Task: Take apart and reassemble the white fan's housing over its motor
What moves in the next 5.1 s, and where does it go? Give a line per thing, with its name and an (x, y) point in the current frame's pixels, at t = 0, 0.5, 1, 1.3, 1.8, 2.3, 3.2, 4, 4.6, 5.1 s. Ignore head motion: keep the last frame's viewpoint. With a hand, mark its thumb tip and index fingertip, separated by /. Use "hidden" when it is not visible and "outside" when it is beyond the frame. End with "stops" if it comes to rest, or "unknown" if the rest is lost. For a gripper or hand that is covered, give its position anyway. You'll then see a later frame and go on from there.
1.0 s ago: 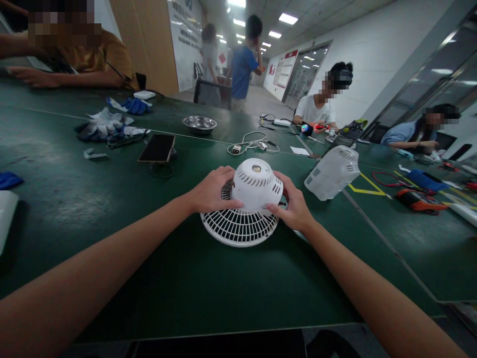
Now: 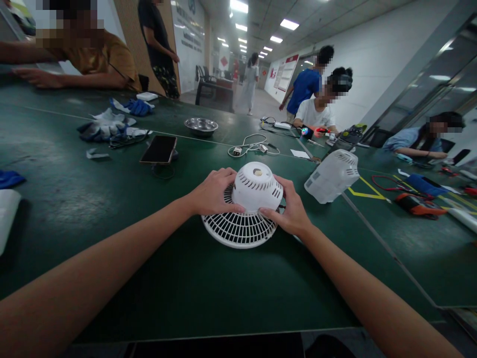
white round fan grille with motor: (240, 219) (247, 216) (248, 216) (249, 216) (249, 209) (245, 205) (256, 186) (251, 190) (237, 179) (237, 179)
white dome-shaped motor cover: (257, 188) (257, 188) (259, 188) (259, 189) (266, 180) (267, 183) hidden hidden (296, 184) (296, 184)
left hand: (243, 211)/(246, 182) (250, 219)/(249, 164) (251, 217)/(252, 160) (252, 221)/(251, 162) (243, 193)/(244, 169) (221, 173)/(225, 176) (232, 180)/(235, 177) (232, 176)/(229, 177) (222, 171)/(219, 170) (221, 170)/(219, 170)
right hand: (261, 210)/(271, 177) (266, 216)/(273, 173) (265, 218)/(271, 177) (262, 219)/(271, 175) (272, 200)/(284, 166) (267, 206)/(281, 170) (277, 188)/(269, 191) unknown

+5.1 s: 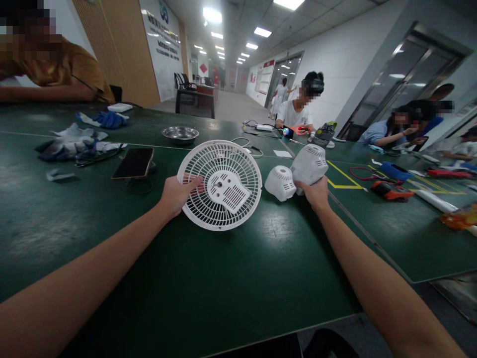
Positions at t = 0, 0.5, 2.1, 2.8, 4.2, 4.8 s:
white dome-shaped motor cover: (280, 183) hidden hidden hidden (261, 182) (253, 178)
large white vented plastic housing: (309, 167) (299, 160) hidden (313, 167) (307, 174) (307, 174)
right hand: (296, 182)/(315, 176) (289, 173)/(309, 167) unknown

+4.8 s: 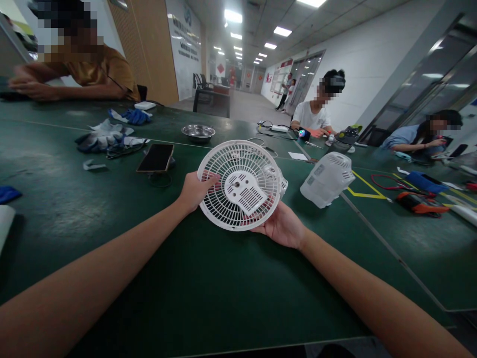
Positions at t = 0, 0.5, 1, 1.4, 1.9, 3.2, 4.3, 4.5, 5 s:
white round fan grille with motor: (240, 186) (250, 185) (243, 203) (238, 214) stops
white dome-shaped motor cover: (280, 185) (280, 185) (280, 185) (280, 185) (280, 185) (283, 181) (270, 183) stops
left hand: (220, 176)/(218, 175) (215, 171)/(220, 179) (215, 168)/(220, 185) (222, 181)/(222, 190) (223, 181)/(219, 194) stops
right hand: (267, 193)/(249, 199) (272, 194)/(263, 193) (272, 202)/(275, 206) (261, 220)/(269, 212) (280, 194)/(279, 196) (294, 179)/(288, 180) (281, 190)/(290, 173) (265, 204)/(263, 182) (254, 213)/(248, 189)

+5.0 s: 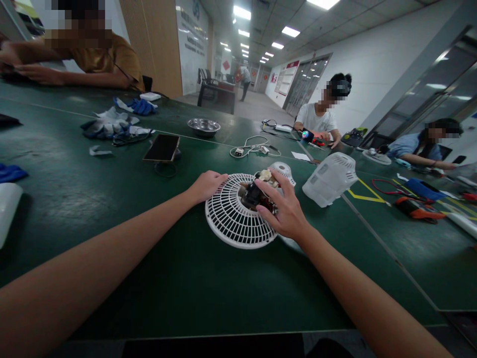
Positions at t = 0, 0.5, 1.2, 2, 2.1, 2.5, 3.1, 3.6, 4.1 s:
right hand: (259, 206)/(256, 181) (259, 206)/(258, 180) (262, 206)/(258, 184) (263, 204)/(259, 184) (264, 204)/(259, 184) (268, 202)/(264, 180) (270, 200)/(265, 183) (270, 202)/(269, 187) (269, 204)/(264, 187)

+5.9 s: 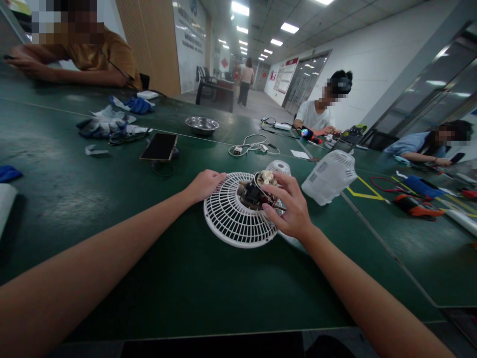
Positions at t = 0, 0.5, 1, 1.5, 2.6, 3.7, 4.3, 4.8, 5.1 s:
right hand: (266, 205)/(261, 187) (266, 203)/(264, 181) (267, 203)/(263, 182) (269, 203)/(265, 187) (261, 205)/(258, 180) (263, 204)/(261, 179) (266, 204)/(268, 180) (268, 204)/(263, 188) (268, 203)/(261, 186)

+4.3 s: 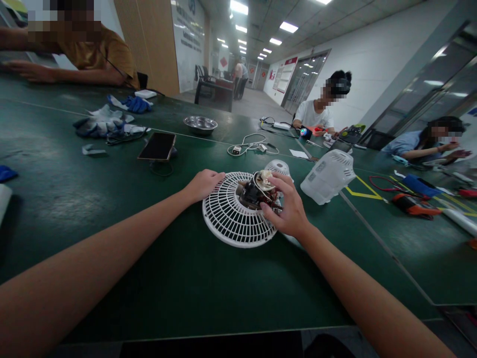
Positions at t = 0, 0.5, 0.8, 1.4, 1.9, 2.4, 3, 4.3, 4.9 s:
right hand: (265, 204)/(267, 179) (267, 203)/(262, 188) (267, 203)/(260, 186) (267, 203)/(261, 187) (268, 203)/(265, 182) (270, 200)/(264, 184) (267, 205)/(261, 186) (266, 204)/(261, 181) (268, 203)/(264, 181)

